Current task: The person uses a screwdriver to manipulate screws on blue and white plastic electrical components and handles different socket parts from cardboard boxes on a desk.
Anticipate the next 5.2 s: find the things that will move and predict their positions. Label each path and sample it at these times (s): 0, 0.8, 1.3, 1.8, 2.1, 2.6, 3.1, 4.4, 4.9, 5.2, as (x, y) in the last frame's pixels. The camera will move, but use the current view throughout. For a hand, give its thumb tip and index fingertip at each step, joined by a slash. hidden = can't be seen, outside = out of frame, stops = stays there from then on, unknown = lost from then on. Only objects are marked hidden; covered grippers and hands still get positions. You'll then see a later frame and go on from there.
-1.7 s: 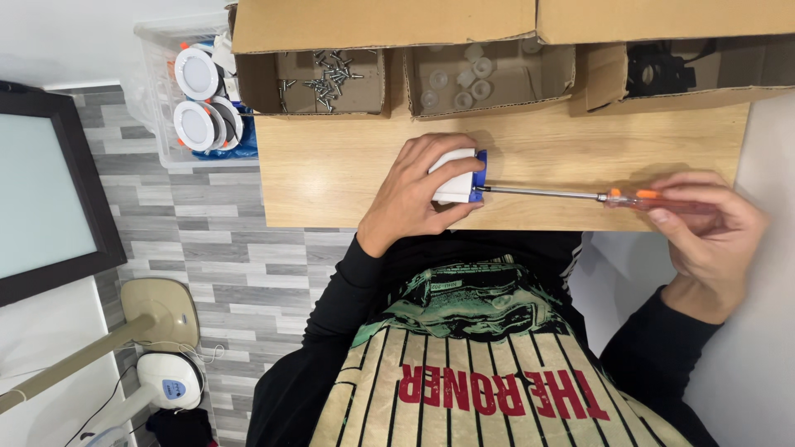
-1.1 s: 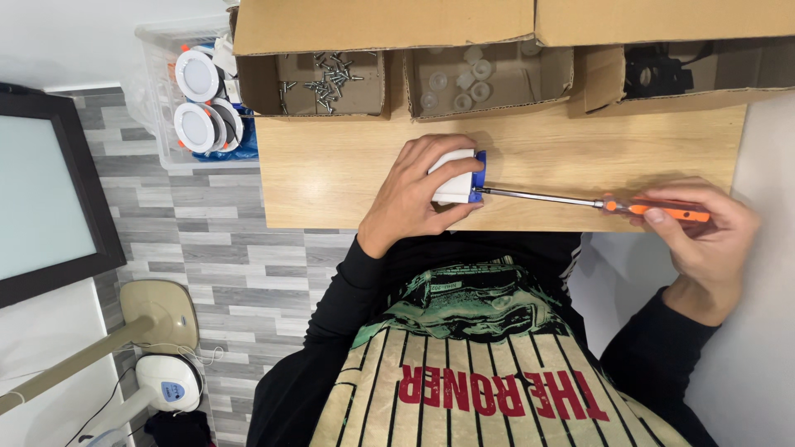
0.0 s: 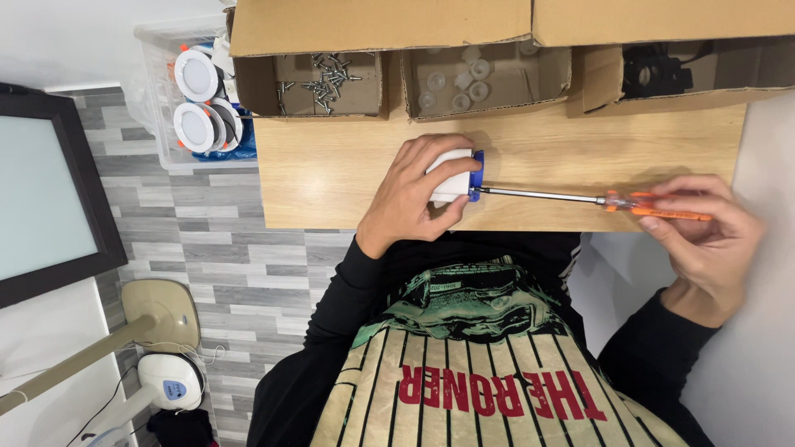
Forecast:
orange-handled screwdriver: (601, 200) (603, 203) (602, 203) (602, 203) (605, 205) (616, 205) (636, 202) (632, 199) (609, 197) (605, 197)
small metal screw: (476, 190) (475, 189) (475, 190) (476, 190) (476, 190) (481, 183) (379, 118) hidden hidden hidden
left hand: (470, 193)/(478, 168) (468, 193)/(475, 168) (472, 195)/(476, 169) (471, 194)/(475, 168) (470, 193)/(476, 169) (485, 187)/(481, 177) (373, 125)/(364, 127) (479, 187)/(466, 168) (484, 199)/(471, 181) (483, 198)/(474, 180)
right hand: (637, 220)/(658, 206) (634, 223)/(658, 198) (642, 214)/(658, 195) (653, 196)/(650, 192) (640, 222)/(660, 208) (652, 223)/(677, 215) (672, 218)/(696, 213) (713, 203)/(717, 193) (689, 200)/(695, 190) (684, 199)/(690, 189)

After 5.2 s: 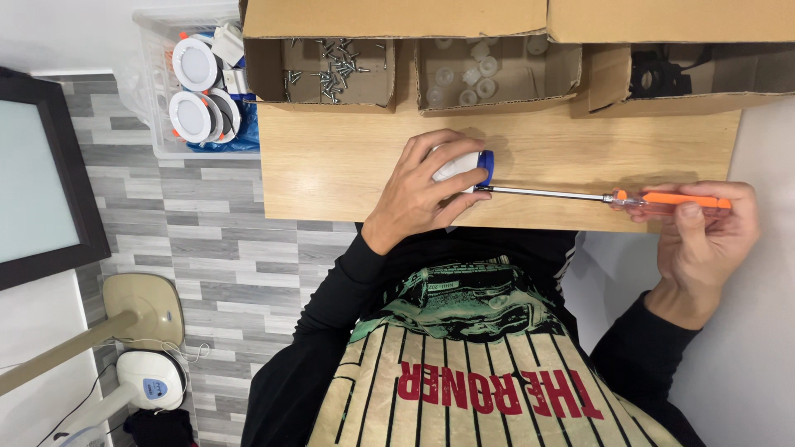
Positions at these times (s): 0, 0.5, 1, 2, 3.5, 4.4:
orange-handled screwdriver: (607, 197) (602, 203) (599, 203) stops
right hand: (685, 201)/(690, 191) (659, 199)/(665, 208) (632, 223)/(659, 210) (654, 193)/(631, 208) (660, 189)/(634, 200) (648, 204)/(649, 198)

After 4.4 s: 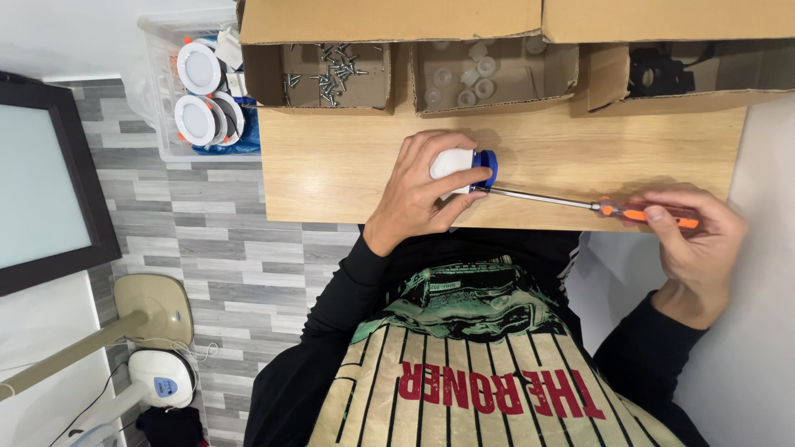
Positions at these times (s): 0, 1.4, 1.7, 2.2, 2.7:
right hand: (648, 203)/(649, 196) (658, 185)/(641, 186) (641, 205)/(652, 192) (663, 185)/(641, 195) (660, 211)/(672, 203)

